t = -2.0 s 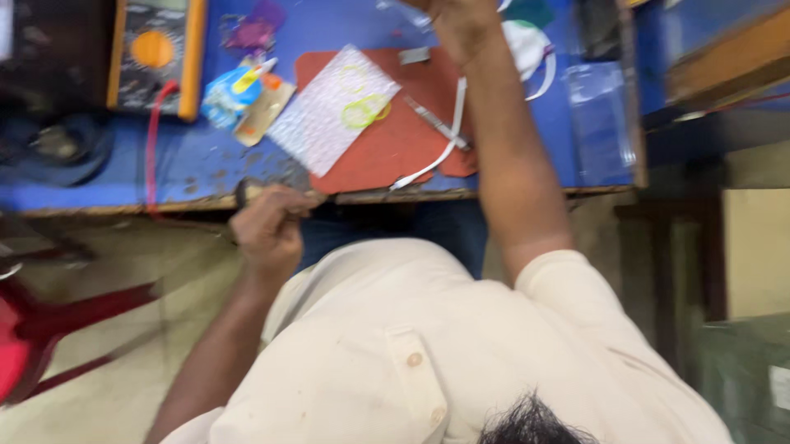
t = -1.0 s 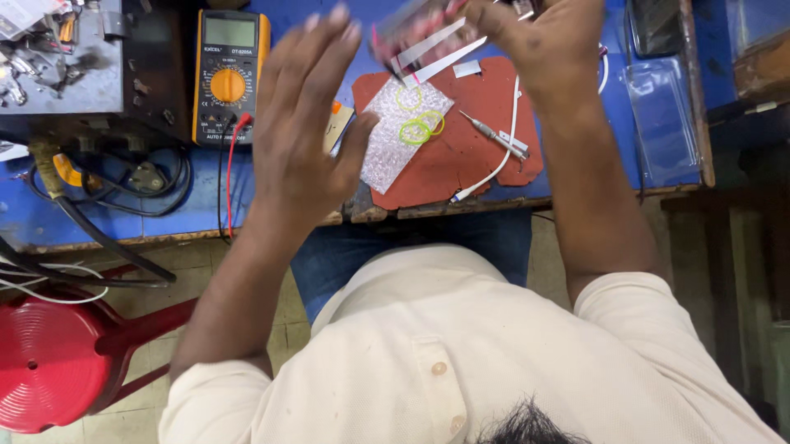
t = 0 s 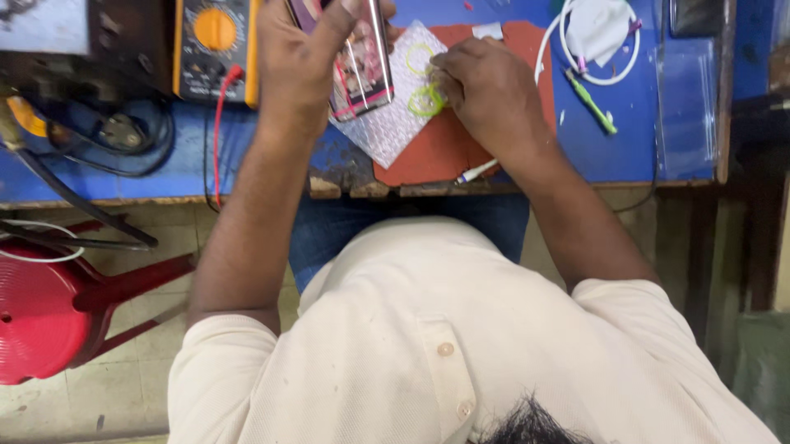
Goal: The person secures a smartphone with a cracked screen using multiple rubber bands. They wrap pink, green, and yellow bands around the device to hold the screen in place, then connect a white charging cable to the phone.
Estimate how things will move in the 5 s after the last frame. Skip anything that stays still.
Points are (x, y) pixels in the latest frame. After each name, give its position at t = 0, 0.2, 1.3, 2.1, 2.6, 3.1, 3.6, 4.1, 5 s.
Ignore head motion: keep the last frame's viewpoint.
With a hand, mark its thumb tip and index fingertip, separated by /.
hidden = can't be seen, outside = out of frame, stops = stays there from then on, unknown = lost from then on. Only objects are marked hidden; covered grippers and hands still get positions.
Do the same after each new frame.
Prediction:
smartphone: (353, 52) (354, 46) (406, 81) (406, 52) (407, 30) (425, 115) (407, 115) (463, 63) (364, 77)
yellow rubber band: hidden (422, 87) (456, 25) (478, 136) (449, 117) (460, 106) (416, 118) (455, 54) (350, 82)
left hand: outside outside (423, 42)/(409, 43) unknown
right hand: (441, 77)/(437, 61) (422, 86)/(426, 77) (442, 102)/outside (533, 190)/(524, 204) (477, 105)/(461, 56) (458, 101)/(449, 61) (456, 78)/(470, 51) (497, 47)/(506, 22) (438, 104)/(437, 98)

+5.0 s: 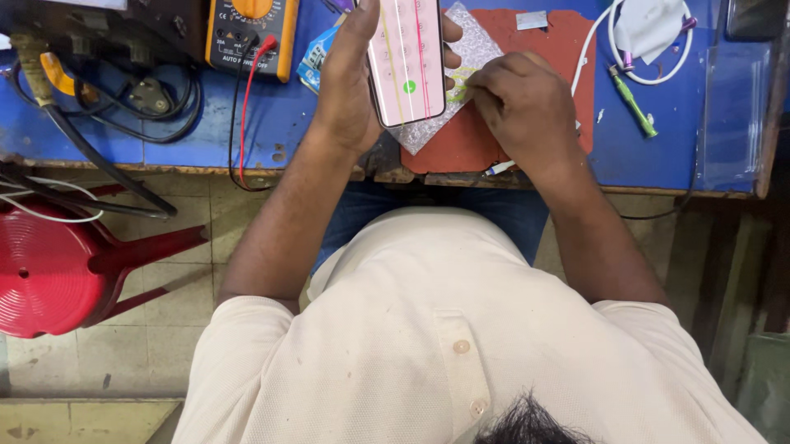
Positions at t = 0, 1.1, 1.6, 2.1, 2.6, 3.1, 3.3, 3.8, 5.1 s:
smartphone: (405, 52) (412, 55) (467, 55) (424, 77) (463, 66) (425, 78) (463, 55) (443, 95) (462, 50)
yellow rubber band: (390, 55) (377, 48) hidden hidden hidden hidden hidden hidden (459, 70)
green rubber band: (462, 86) (482, 79) (522, 67) (528, 79) (477, 68) (532, 63) (522, 81) (453, 59) (527, 58)
left hand: (362, 0)/(434, 8) (413, 55)/(413, 27) (430, 99)/(412, 38) (453, 68)/(457, 62) (462, 86)/(465, 66) (455, 62)/(462, 43) (479, 84)/(479, 64) (457, 47)/(472, 52) (435, 55)/(421, 19)
right hand: (474, 88)/(474, 81) (477, 88)/(490, 56) (510, 59)/(519, 53) (565, 75)/(592, 103) (493, 72)/(510, 49) (682, 40)/(652, 82) (567, 58)/(552, 15) (533, 51)/(563, 33) (502, 73)/(527, 44)

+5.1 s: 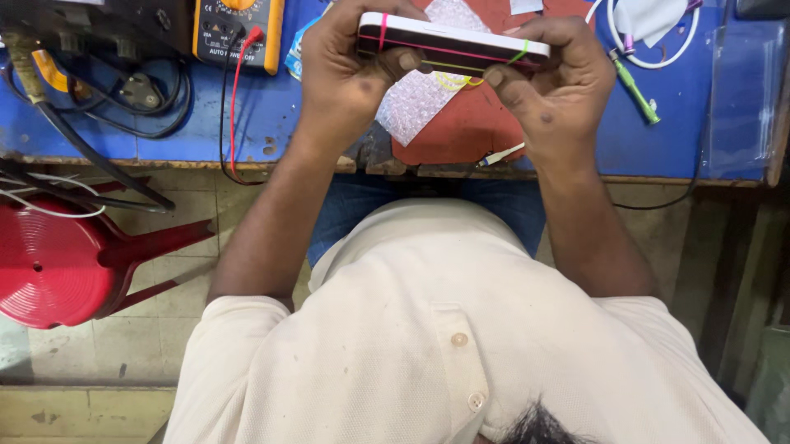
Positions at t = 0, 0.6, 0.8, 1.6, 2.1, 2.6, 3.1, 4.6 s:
smartphone: (453, 47) (443, 27) (434, 41) (410, 57) (388, 55) (386, 58) (375, 67) (307, 62)
yellow rubber band: (451, 67) (427, 31) (418, 50) hidden hidden hidden hidden hidden
green rubber band: (520, 53) (478, 78) (463, 95) (426, 112) (405, 111) (397, 117) (390, 122) (346, 107)
left hand: (425, 53)/(410, 17) (411, 27)/outside (378, 11)/outside outside outside (322, 3)/(411, 4) (312, 3)/outside (258, 11)/(314, 0)
right hand: (495, 69)/(520, 39) (464, 71)/(487, 33) (454, 84)/outside (447, 88)/(454, 16) (425, 100)/(434, 63) (404, 85)/(373, 51) (384, 60)/(367, 32) (506, 30)/(511, 23)

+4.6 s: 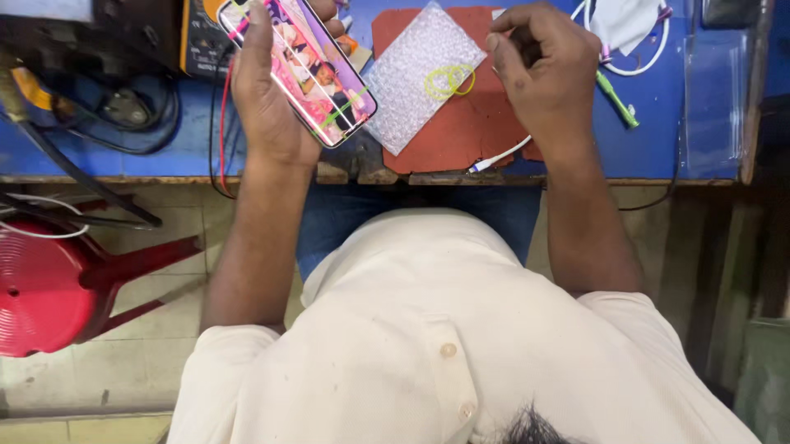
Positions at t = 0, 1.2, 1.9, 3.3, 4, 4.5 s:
smartphone: (300, 68) (415, 111) (440, 109) (471, 72) (437, 72) (436, 63)
green rubber band: (338, 112) (403, 164) hidden hidden hidden hidden
yellow rubber band: hidden (466, 76) (441, 97) outside (496, 88) (429, 98)
left hand: (253, 18)/(308, 9) (429, 102)/(436, 81) (431, 139)/(438, 137) (443, 98)/(448, 79) (441, 111)/(451, 86) (428, 109)/(431, 95)
right hand: (493, 41)/(497, 34) (485, 62)/(483, 71) (453, 98)/(452, 73) (628, 21)/outside (616, 33)/(579, 48) (444, 160)/(443, 146)

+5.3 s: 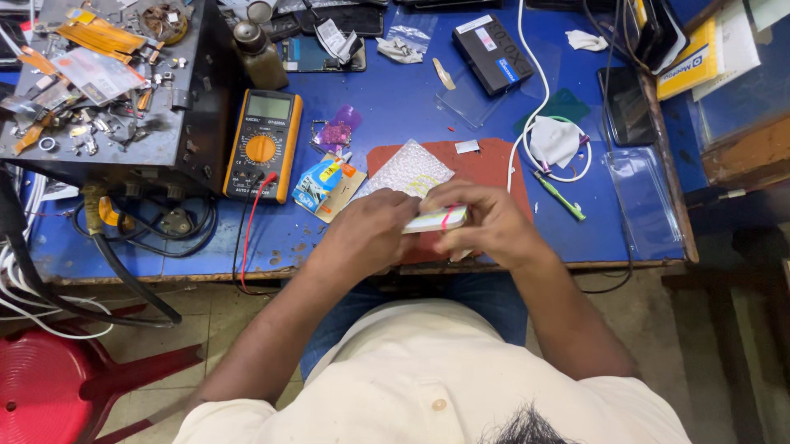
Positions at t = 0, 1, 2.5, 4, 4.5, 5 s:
smartphone: (434, 221) (403, 164) (361, 185) (388, 184) (409, 163) (420, 188)
green rubber band: hidden (398, 212) (372, 213) hidden hidden hidden
yellow rubber band: (430, 222) (401, 182) (376, 190) hidden hidden hidden
yellow rubber band: hidden hidden (422, 186) (462, 188) (460, 143) (421, 187)
left hand: (409, 231)/(415, 212) (368, 167)/(404, 145) (373, 182)/(383, 166) (408, 184)/(411, 188) (419, 184)/(423, 168) (411, 200)/(413, 187)
right hand: (444, 235)/(431, 200) (438, 187)/(435, 183) (435, 188)/(437, 183) (487, 179)/(498, 199) (471, 166)/(454, 124) (432, 195)/(423, 172)

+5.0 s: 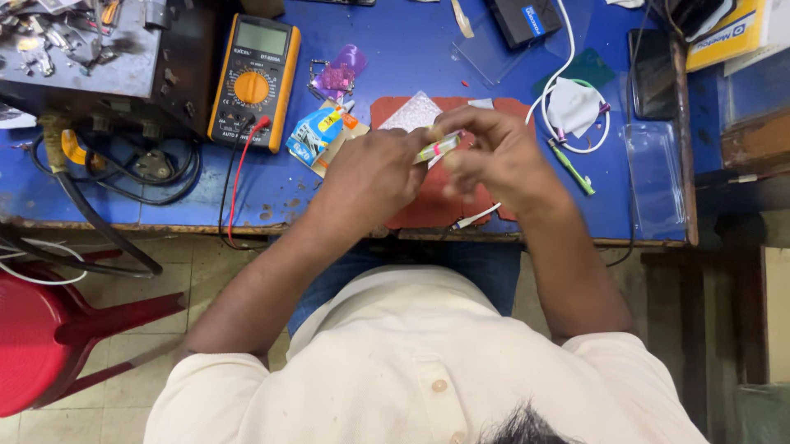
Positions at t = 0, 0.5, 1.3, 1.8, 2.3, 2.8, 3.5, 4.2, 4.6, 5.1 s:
smartphone: (436, 149) (407, 144) (439, 162) (418, 173) (418, 174) (398, 167) (362, 166) (414, 158) (419, 152) (380, 165)
green rubber band: hidden hidden hidden (409, 218) (410, 219) (400, 193) hidden hidden hidden hidden
yellow rubber band: hidden hidden hidden (411, 196) (412, 196) (398, 171) hidden hidden hidden hidden
yellow rubber band: (437, 148) (488, 149) (428, 172) (430, 147) (426, 149) hidden hidden hidden hidden hidden
yellow rubber band: hidden hidden (423, 142) (423, 142) (423, 142) (423, 142) (430, 149) (451, 151) (403, 152) (464, 147)
left hand: (424, 162)/(427, 148) (424, 148)/(429, 150) (425, 178)/(419, 161) (387, 125)/(443, 152) (382, 128)/(444, 149) (346, 117)/(415, 139) (366, 150)/(374, 143) (414, 182)/(418, 170) (409, 175)/(408, 162) (401, 155)/(403, 146)
right hand: (450, 159)/(441, 131) (538, 144)/(544, 176) (434, 174)/(441, 145) (468, 157)/(471, 149) (464, 162)/(467, 157) (428, 190)/(415, 175) (444, 150)/(450, 145) (469, 152)/(474, 132) (422, 174)/(437, 172) (563, 119)/(545, 136)

